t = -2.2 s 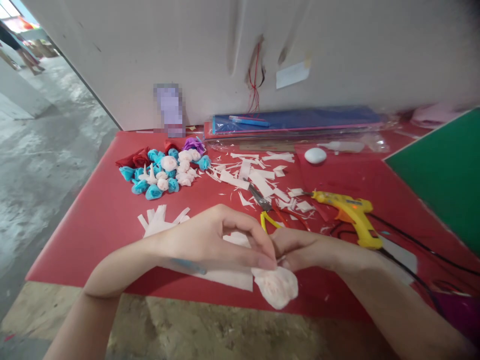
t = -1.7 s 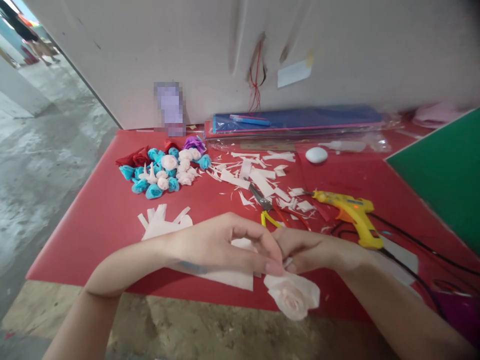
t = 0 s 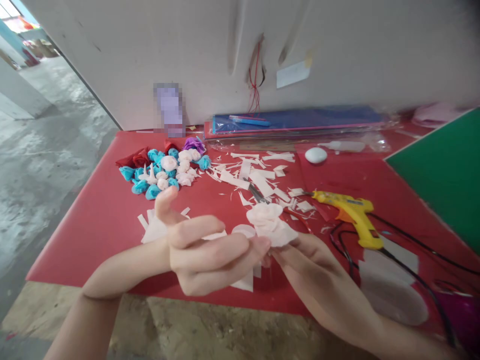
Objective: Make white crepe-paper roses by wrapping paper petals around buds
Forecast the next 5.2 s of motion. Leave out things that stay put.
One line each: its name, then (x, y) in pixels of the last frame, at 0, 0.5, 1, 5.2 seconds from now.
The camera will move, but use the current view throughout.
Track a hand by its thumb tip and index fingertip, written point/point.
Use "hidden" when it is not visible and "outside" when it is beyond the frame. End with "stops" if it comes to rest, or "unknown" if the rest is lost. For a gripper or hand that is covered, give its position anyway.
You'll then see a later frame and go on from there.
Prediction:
white crepe-paper rose on a wire stem: (269, 224) (275, 229) (279, 231) (257, 285)
right hand: (265, 235)/(267, 260) (273, 246)/(280, 269) (270, 244)/(271, 271) (303, 275)/(267, 260)

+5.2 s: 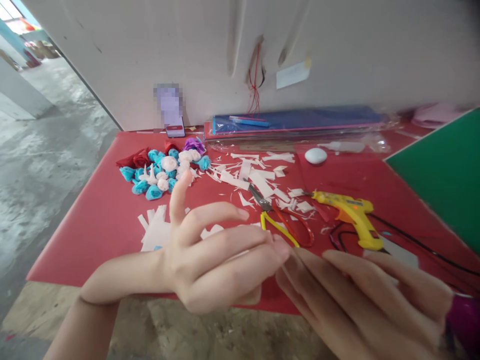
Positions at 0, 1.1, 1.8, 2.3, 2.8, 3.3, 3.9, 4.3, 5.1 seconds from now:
white crepe-paper rose on a wire stem: (257, 285) (270, 264) (273, 249) (270, 234) (275, 231) (281, 231) (264, 273) (267, 278) (261, 278)
left hand: (260, 252)/(279, 259) (249, 250)/(288, 240) (267, 250)/(276, 239) (264, 232)/(274, 221) (262, 224)/(273, 219) (264, 233)/(277, 221) (267, 261)/(264, 262) (267, 265)/(267, 276) (272, 262)/(269, 272)
right hand: (303, 275)/(267, 260) (292, 259)/(266, 248) (287, 242)/(282, 267) (290, 238)/(273, 247) (287, 238)/(261, 231) (296, 234)/(264, 231) (286, 242)/(291, 272) (286, 249)/(288, 278) (277, 266)/(278, 294)

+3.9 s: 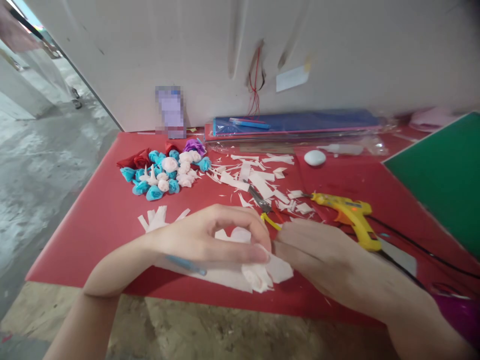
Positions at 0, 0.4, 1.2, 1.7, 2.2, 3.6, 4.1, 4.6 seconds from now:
white crepe-paper rose on a wire stem: (264, 273) (267, 278) (261, 278) (260, 272) (260, 275) (264, 220) (261, 220) (258, 225)
left hand: (268, 261)/(265, 262) (267, 265)/(267, 276) (272, 262)/(269, 272) (269, 242)/(274, 254) (268, 264)/(259, 265) (251, 234)/(260, 243) (243, 238)/(245, 229) (268, 269)/(246, 241)
right hand: (286, 243)/(291, 272) (286, 250)/(287, 279) (277, 267)/(278, 295) (275, 271)/(282, 302) (275, 272)/(283, 295) (272, 239)/(284, 278) (268, 236)/(291, 306) (262, 242)/(279, 300)

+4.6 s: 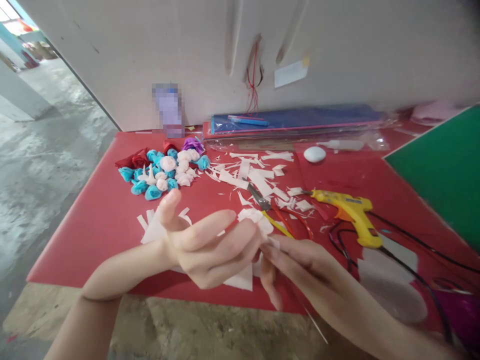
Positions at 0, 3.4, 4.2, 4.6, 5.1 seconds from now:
white crepe-paper rose on a wire stem: (256, 223) (272, 279) (275, 285) (268, 286) (254, 274)
left hand: (266, 268)/(245, 240) (265, 247)/(270, 265) (268, 260)/(289, 278) (275, 267)/(281, 279) (271, 254)/(274, 270)
right hand: (260, 241)/(277, 298) (287, 268)/(286, 286) (302, 275)/(292, 298) (288, 266)/(279, 292) (270, 272)/(287, 293)

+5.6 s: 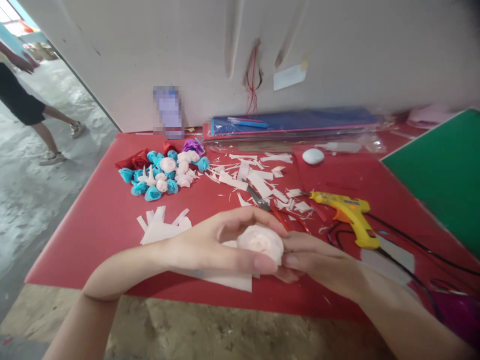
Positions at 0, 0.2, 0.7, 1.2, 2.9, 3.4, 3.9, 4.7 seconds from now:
white crepe-paper rose on a wire stem: (260, 246) (270, 232) (264, 229) (259, 222) (256, 226) (253, 231) (252, 246) (269, 272)
left hand: (282, 269)/(284, 240) (280, 270)/(278, 240) (270, 251)/(273, 249) (267, 243)/(268, 239) (243, 251)/(234, 240) unknown
right hand: (274, 256)/(292, 276) (273, 242)/(289, 264) (270, 247)/(267, 267) unknown

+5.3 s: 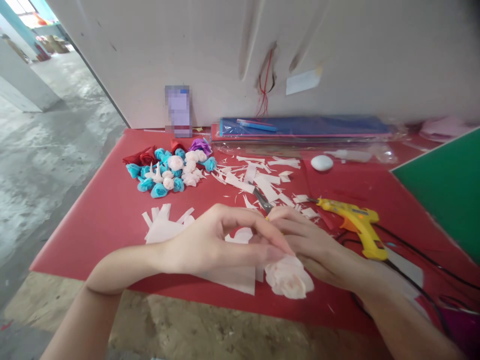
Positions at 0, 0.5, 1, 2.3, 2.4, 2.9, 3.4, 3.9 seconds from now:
white crepe-paper rose on a wire stem: (288, 277) (290, 283) (304, 264) (287, 270) (288, 271) (301, 270) (292, 281) (295, 288)
left hand: (280, 258)/(291, 265) (276, 253)/(288, 256) (289, 261)/(280, 260) (286, 263)/(282, 268) (284, 255)/(281, 270) (285, 258)/(283, 268) (285, 256)/(283, 263) (282, 256)/(279, 263)
right hand: (280, 244)/(262, 259) (285, 245)/(268, 261) (302, 224)/(292, 243) (294, 229)/(281, 242) (293, 228)/(282, 243) (298, 225)/(290, 245) (288, 232)/(281, 250) (292, 234)/(283, 255)

